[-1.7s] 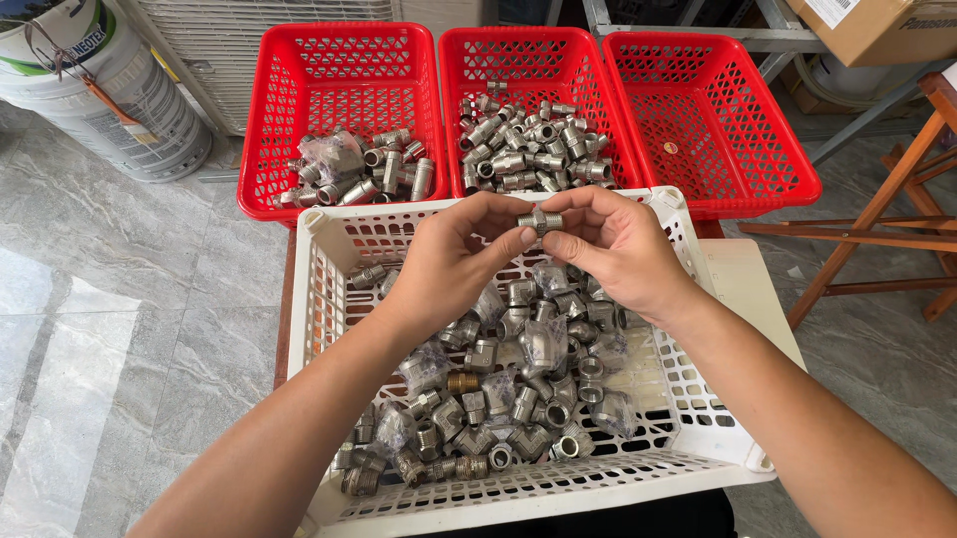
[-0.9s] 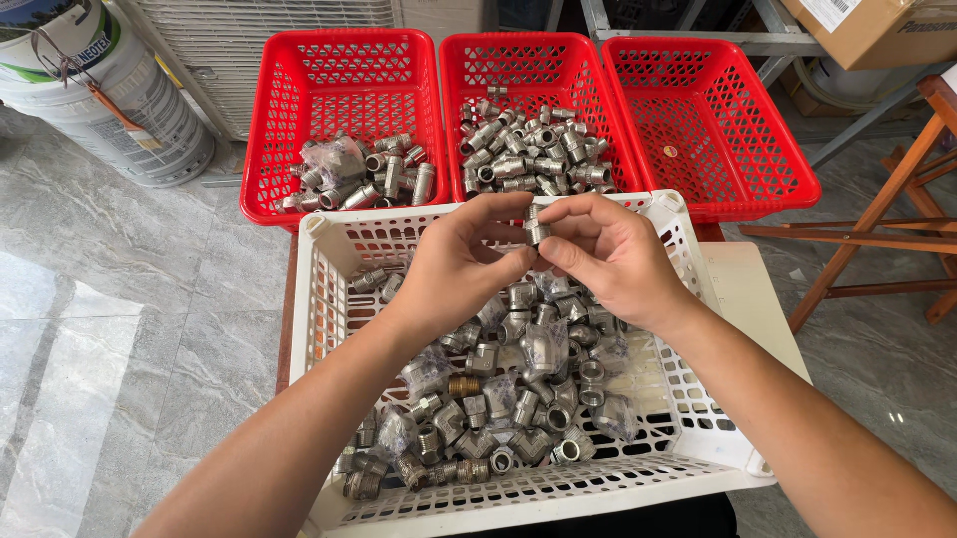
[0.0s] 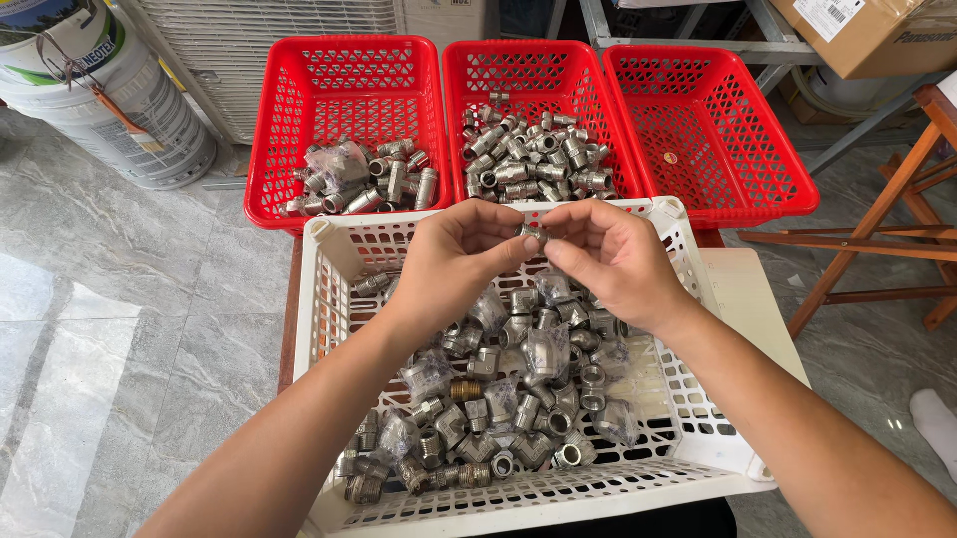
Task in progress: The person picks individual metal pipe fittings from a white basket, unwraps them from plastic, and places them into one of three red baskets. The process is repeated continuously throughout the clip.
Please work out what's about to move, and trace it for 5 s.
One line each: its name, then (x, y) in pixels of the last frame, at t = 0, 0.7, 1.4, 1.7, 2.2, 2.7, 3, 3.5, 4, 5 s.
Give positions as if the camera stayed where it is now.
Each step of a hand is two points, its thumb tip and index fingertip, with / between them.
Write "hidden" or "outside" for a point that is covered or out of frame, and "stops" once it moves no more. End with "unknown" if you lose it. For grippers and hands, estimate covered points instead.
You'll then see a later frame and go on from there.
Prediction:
slim silver threaded fitting: hidden hidden hidden hidden (391, 440) (546, 245) (546, 240) (545, 240) (546, 242) (551, 259)
left hand: (537, 248)/(524, 225) (536, 265)/(533, 226) (487, 264)/(479, 258) (480, 263)/(481, 254) (482, 264)/(484, 256) (528, 252)/(535, 245) (538, 253)/(531, 224) (535, 246)/(533, 228) (537, 251)/(536, 231) (553, 278)/(551, 243)
right hand: (543, 248)/(542, 221) (536, 263)/(547, 227) (507, 164)/(509, 157) (407, 453)/(399, 437) (388, 468)/(363, 433) (543, 255)/(544, 235) (547, 256)/(552, 229) (548, 259)/(551, 225) (546, 261)/(550, 223) (537, 280)/(568, 230)

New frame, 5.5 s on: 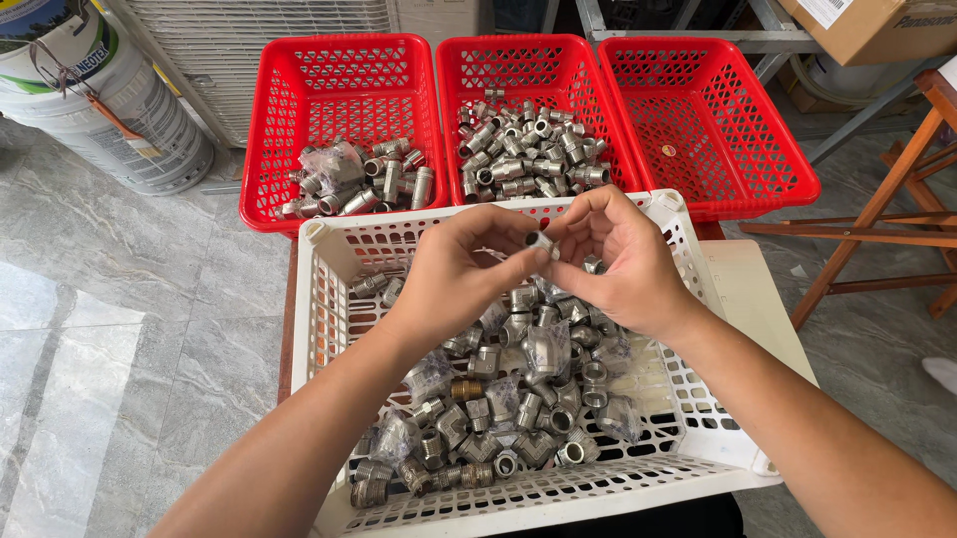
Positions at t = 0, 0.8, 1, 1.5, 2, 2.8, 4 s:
slim silver threaded fitting: (541, 244) (544, 237) (542, 235) (558, 141) hidden hidden hidden
left hand: (544, 259)/(537, 230) (540, 247)/(533, 223) (541, 251)/(535, 222) (551, 158)/(553, 133) (501, 166)/(504, 147) (454, 318)/(457, 312) (538, 267)/(533, 230)
right hand: (538, 269)/(565, 221) (546, 254)/(550, 226) (543, 258)/(546, 216) (567, 163)/(572, 131) (546, 149)/(542, 130) (445, 473)/(431, 450) (551, 247)/(549, 234)

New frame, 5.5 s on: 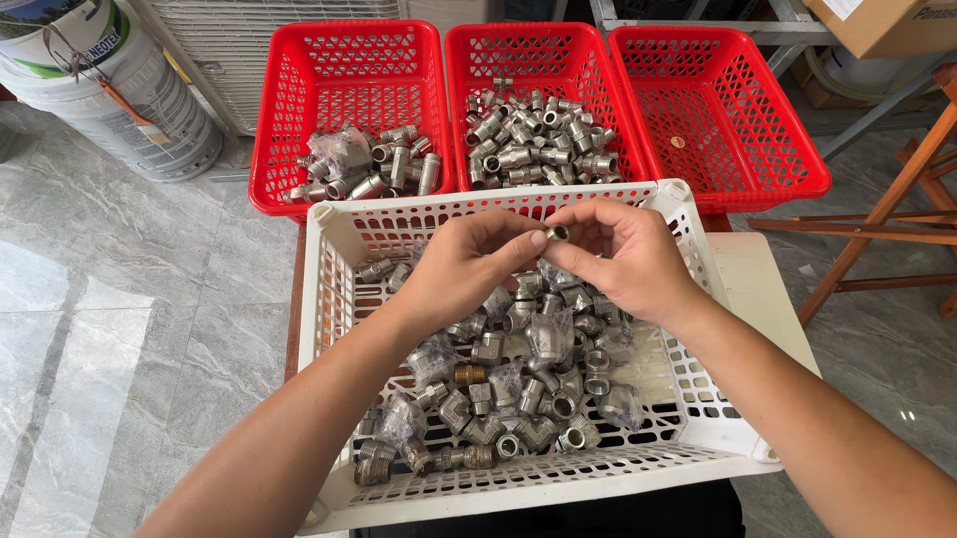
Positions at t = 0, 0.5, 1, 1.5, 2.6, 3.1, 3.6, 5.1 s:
silver hex adapter fitting: (556, 236) (548, 229) (554, 235) (548, 230) (555, 225) (575, 167) hidden hidden
left hand: (544, 239)/(543, 235) (548, 257)/(542, 207) (546, 266)/(543, 221) (552, 253)/(539, 211) (523, 255)/(524, 225) (488, 249)/(488, 232) (481, 251)/(485, 239) (537, 235)/(536, 214)
right hand: (547, 253)/(551, 227) (549, 242)/(548, 214) (548, 259)/(555, 223) (562, 257)/(552, 213) (554, 251)/(564, 214) (545, 174)/(545, 146) (437, 422)/(425, 399) (552, 232)/(548, 221)

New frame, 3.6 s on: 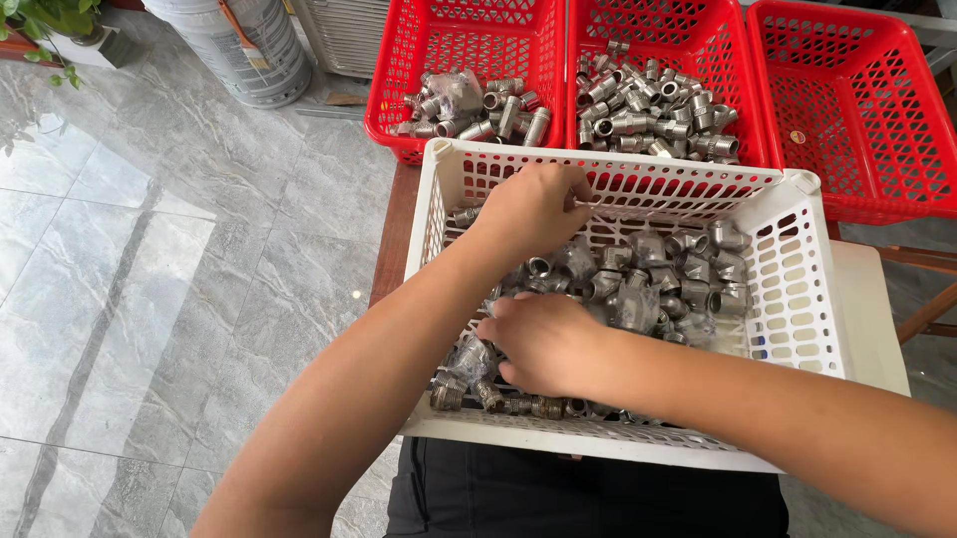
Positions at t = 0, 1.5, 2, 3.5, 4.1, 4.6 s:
left hand: (581, 210)/(585, 199) (656, 199)/(655, 179) (660, 202)/(660, 180) (665, 224)/(673, 188) (661, 212)/(653, 179) (654, 224)/(649, 190)
right hand: (508, 365)/(498, 343) (667, 199)/(661, 189) (665, 207)/(663, 188) (653, 231)/(664, 194) (661, 217)/(667, 182) (654, 223)/(666, 188)

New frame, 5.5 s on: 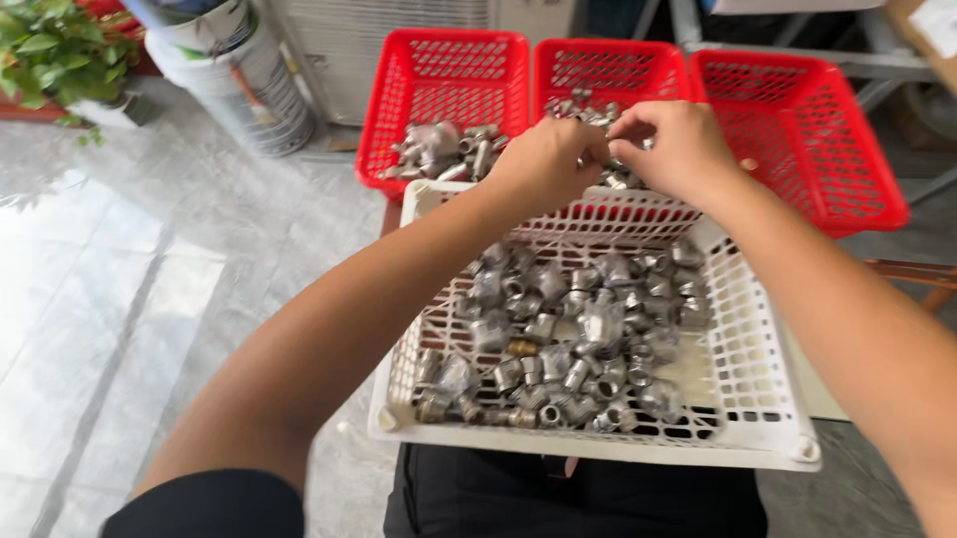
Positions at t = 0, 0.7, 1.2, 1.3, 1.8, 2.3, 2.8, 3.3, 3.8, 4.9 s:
silver hex nipple fitting: (428, 366) (446, 358) (586, 240) (611, 220) (623, 210) (622, 214) (623, 208) (615, 222) (614, 219) (625, 210)
left hand: (594, 168)/(604, 163) (468, 272)/(469, 270) (565, 219)/(559, 228) (613, 208)/(602, 215) (617, 202)/(612, 196) (612, 208)/(611, 198) (620, 205)/(619, 191) (633, 224)/(624, 212) (628, 233)/(618, 190) (623, 217)/(625, 188)
right hand: (617, 150)/(615, 135) (428, 382)/(437, 366) (584, 255)/(587, 226) (602, 235)/(614, 205) (623, 218)/(627, 196) (620, 228)/(628, 199) (628, 219)/(627, 198) (608, 227)/(617, 201) (609, 248)/(612, 195) (620, 229)/(631, 187)

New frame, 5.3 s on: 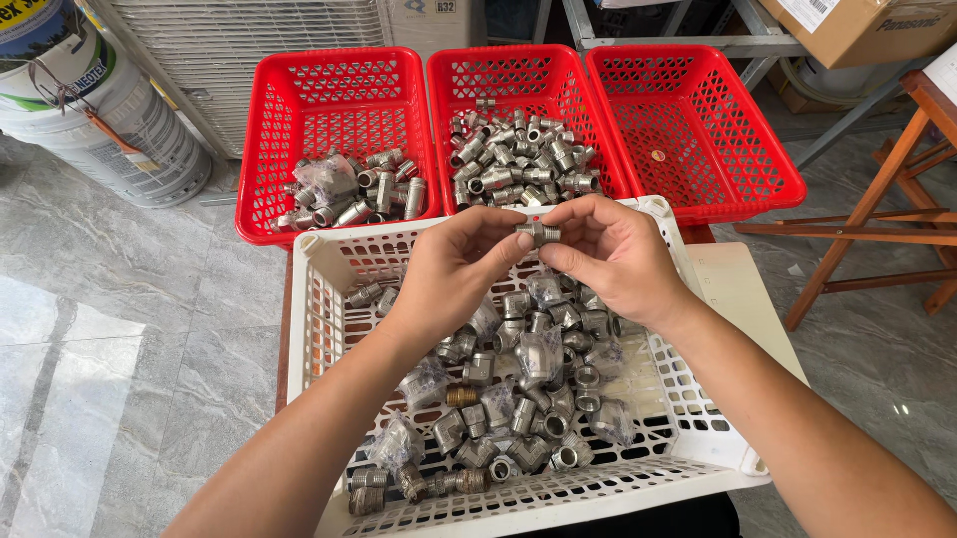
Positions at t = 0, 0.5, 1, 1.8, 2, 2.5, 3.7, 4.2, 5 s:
silver hex nipple fitting: (538, 233) (536, 237) (534, 213) hidden hidden hidden hidden hidden hidden
short silver threaded fitting: (369, 477) (369, 477) (369, 477) (369, 477) (372, 478) (381, 480) (543, 246) stops
left hand: (533, 240)/(530, 220) (534, 252)/(530, 226) (525, 225)/(525, 200) (429, 334)/(443, 330) (438, 321)/(444, 313) (432, 325)/(437, 319) (533, 255)/(533, 235) (538, 258)/(535, 238) (556, 273)/(541, 233)
right hand: (541, 254)/(547, 221) (537, 253)/(542, 223) (539, 238)/(541, 203) (441, 406)/(422, 400) (389, 501)/(359, 486) (372, 513)/(350, 493) (548, 266)/(546, 233) (548, 267)/(546, 240) (559, 251)/(547, 230)

